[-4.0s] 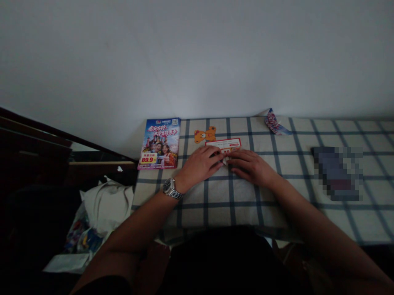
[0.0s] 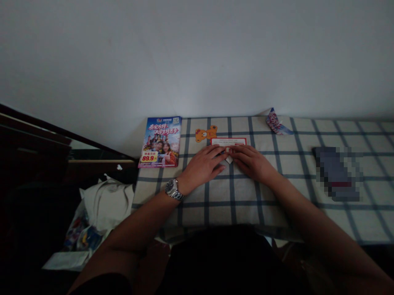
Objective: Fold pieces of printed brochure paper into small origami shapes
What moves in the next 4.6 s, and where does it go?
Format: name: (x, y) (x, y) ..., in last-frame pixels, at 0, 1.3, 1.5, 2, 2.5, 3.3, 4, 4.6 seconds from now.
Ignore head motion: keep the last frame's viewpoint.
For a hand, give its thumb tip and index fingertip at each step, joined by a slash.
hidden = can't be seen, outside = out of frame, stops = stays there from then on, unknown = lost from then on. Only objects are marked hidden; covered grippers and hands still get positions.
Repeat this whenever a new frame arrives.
left hand: (225, 167)/(229, 156) (221, 177)/(229, 164) (222, 177)/(229, 164) (222, 175)/(230, 165) (224, 176)/(230, 162) (226, 172)/(232, 155) (226, 172)/(231, 155) (225, 174)/(230, 161)

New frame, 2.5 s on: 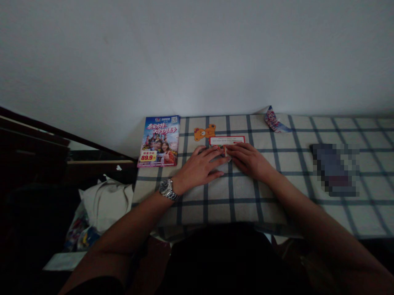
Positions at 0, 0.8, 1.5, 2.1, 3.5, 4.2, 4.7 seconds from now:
right hand: (234, 160)/(225, 154) (234, 159)/(226, 148) (236, 158)/(226, 149) (235, 158)/(226, 148) (233, 157)/(227, 150) (234, 156)/(227, 150) (236, 156)/(234, 156)

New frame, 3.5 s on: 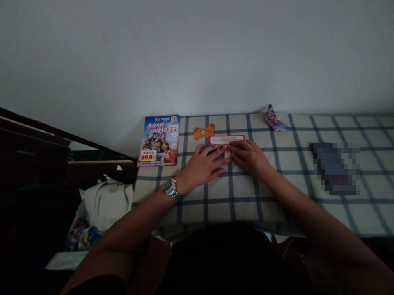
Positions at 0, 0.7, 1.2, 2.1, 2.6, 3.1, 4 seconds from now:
left hand: (224, 171)/(232, 160) (224, 170)/(232, 159) (225, 170)/(232, 159) (225, 170)/(232, 159) (225, 170)/(231, 158) (225, 169)/(229, 153) (225, 170)/(229, 154)
right hand: (232, 156)/(226, 149) (234, 155)/(227, 149) (236, 155)/(233, 155) (243, 146)/(240, 143) (234, 158)/(226, 150) stops

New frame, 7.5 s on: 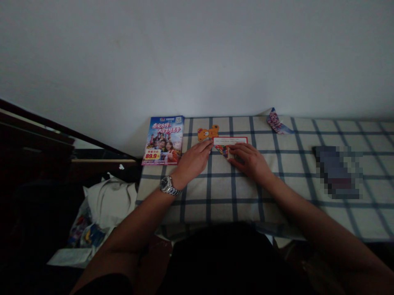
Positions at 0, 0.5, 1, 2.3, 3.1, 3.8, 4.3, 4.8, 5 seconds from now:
folded brochure paper with red border: (228, 147) (228, 146) (227, 146) (228, 147) (227, 147) (222, 144) (226, 156) stops
left hand: (209, 153)/(215, 144) (217, 160)/(223, 151) (224, 169)/(230, 157) (229, 175)/(234, 163) (230, 175)/(235, 163) (228, 168)/(229, 153) stops
right hand: (231, 160)/(228, 154) (231, 161)/(226, 154) (236, 158)/(230, 155) (241, 146)/(241, 148) (243, 142)/(244, 142) (235, 160)/(229, 153) (236, 154)/(231, 147) (235, 142)/(234, 142) (233, 141)/(233, 142)

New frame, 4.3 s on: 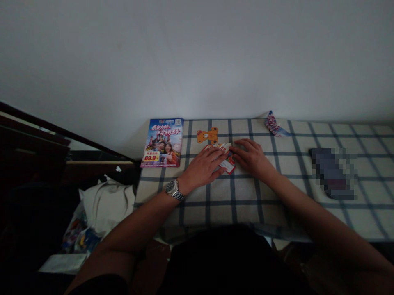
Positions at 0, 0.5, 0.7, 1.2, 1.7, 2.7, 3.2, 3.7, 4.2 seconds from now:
right hand: (235, 156)/(229, 149) (234, 144)/(233, 144) (232, 144)/(232, 144) (232, 149)/(232, 148) (233, 159)/(230, 153) (236, 165)/(231, 153) (233, 161)/(227, 155) (232, 163)/(228, 154) (231, 167)/(226, 156)

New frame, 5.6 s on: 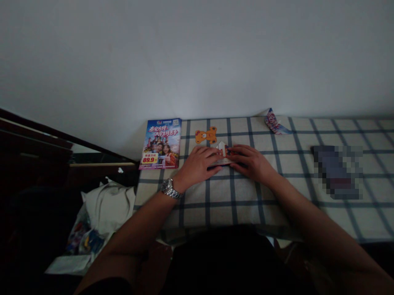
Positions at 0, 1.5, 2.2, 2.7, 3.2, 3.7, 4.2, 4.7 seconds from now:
left hand: (221, 168)/(223, 159) (221, 162)/(223, 157) (220, 158)/(222, 153) (222, 159)/(224, 155) (224, 166)/(226, 158) (224, 165)/(224, 157) stops
right hand: (232, 165)/(226, 159) (230, 161)/(228, 160) (229, 159)/(225, 156) (228, 161)/(225, 157) (234, 157)/(226, 153) (233, 163)/(226, 157) stops

